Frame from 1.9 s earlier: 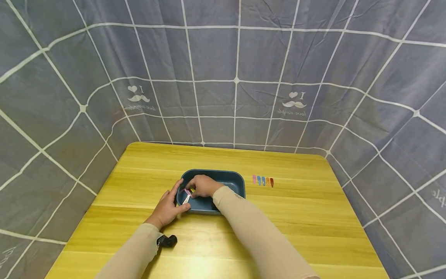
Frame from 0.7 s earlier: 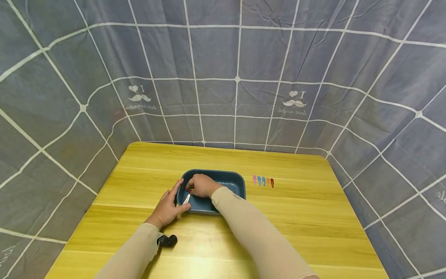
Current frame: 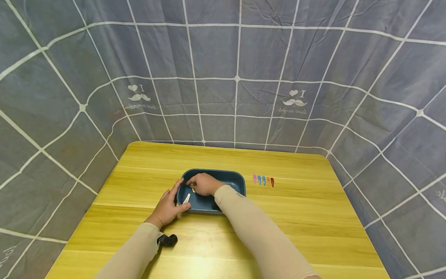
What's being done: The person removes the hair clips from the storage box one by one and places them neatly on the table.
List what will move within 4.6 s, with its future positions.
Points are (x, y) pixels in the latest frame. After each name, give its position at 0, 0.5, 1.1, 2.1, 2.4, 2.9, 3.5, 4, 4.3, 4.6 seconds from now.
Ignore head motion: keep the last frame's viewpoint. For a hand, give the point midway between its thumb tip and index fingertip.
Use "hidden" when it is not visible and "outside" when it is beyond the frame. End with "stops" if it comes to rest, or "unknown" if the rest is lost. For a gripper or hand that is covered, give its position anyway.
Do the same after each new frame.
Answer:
light pink hair clip: (192, 186) (198, 183) (220, 170) (270, 166) (276, 170) (278, 178) stops
right hand: (186, 186) (195, 182) (214, 169) (266, 165) (272, 170) (274, 178) stops

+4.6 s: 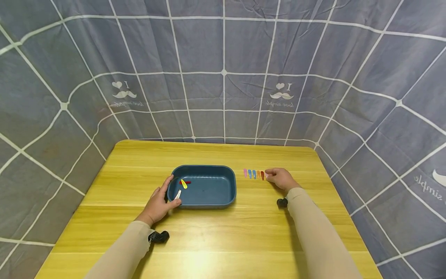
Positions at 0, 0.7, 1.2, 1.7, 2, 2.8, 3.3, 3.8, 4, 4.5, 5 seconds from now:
right hand: (264, 175) (264, 175) (264, 175) (266, 172) (266, 168) (237, 157) (219, 161) (204, 165) (200, 167) (193, 169) (187, 172)

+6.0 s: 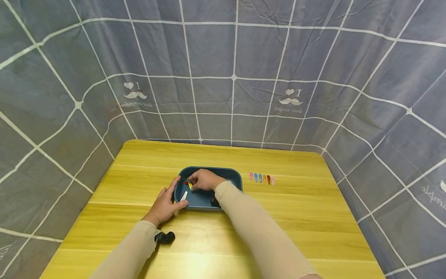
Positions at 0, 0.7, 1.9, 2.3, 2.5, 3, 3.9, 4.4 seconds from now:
yellow hair clip: (190, 185) (188, 189) (188, 187) (190, 181) (193, 177) (203, 168) (249, 158) (273, 165)
right hand: (186, 186) (185, 191) (187, 188) (188, 182) (189, 178) (198, 169) (245, 158) (270, 165)

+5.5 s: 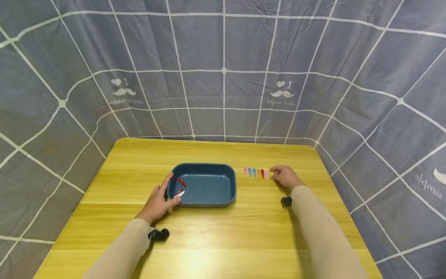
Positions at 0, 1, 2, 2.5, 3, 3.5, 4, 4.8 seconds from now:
right hand: (268, 174) (268, 174) (269, 173) (269, 174) (269, 174) (269, 174) (264, 162) (222, 161)

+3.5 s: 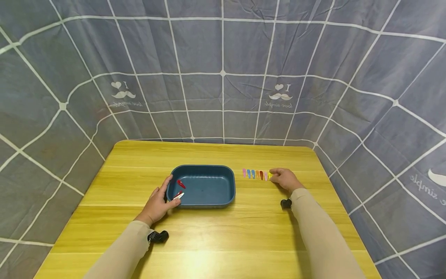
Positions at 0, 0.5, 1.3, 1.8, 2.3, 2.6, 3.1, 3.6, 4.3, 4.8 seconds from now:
right hand: (268, 175) (262, 163) (222, 163) (204, 169) (193, 173) (189, 176) (185, 181) (182, 185) (177, 191) (175, 191)

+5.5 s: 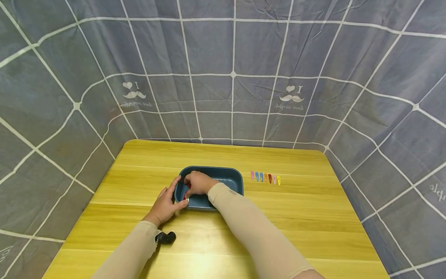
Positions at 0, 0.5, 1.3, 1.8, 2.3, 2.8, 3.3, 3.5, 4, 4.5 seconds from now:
white hair clip: (187, 198) (185, 195) (186, 193) (187, 192) (189, 184) (202, 173) (211, 170) (215, 170) (218, 167) (236, 161)
right hand: (182, 190) (182, 192) (183, 194) (185, 194) (188, 186) (201, 176) (209, 172) (211, 171) (216, 167) (233, 158)

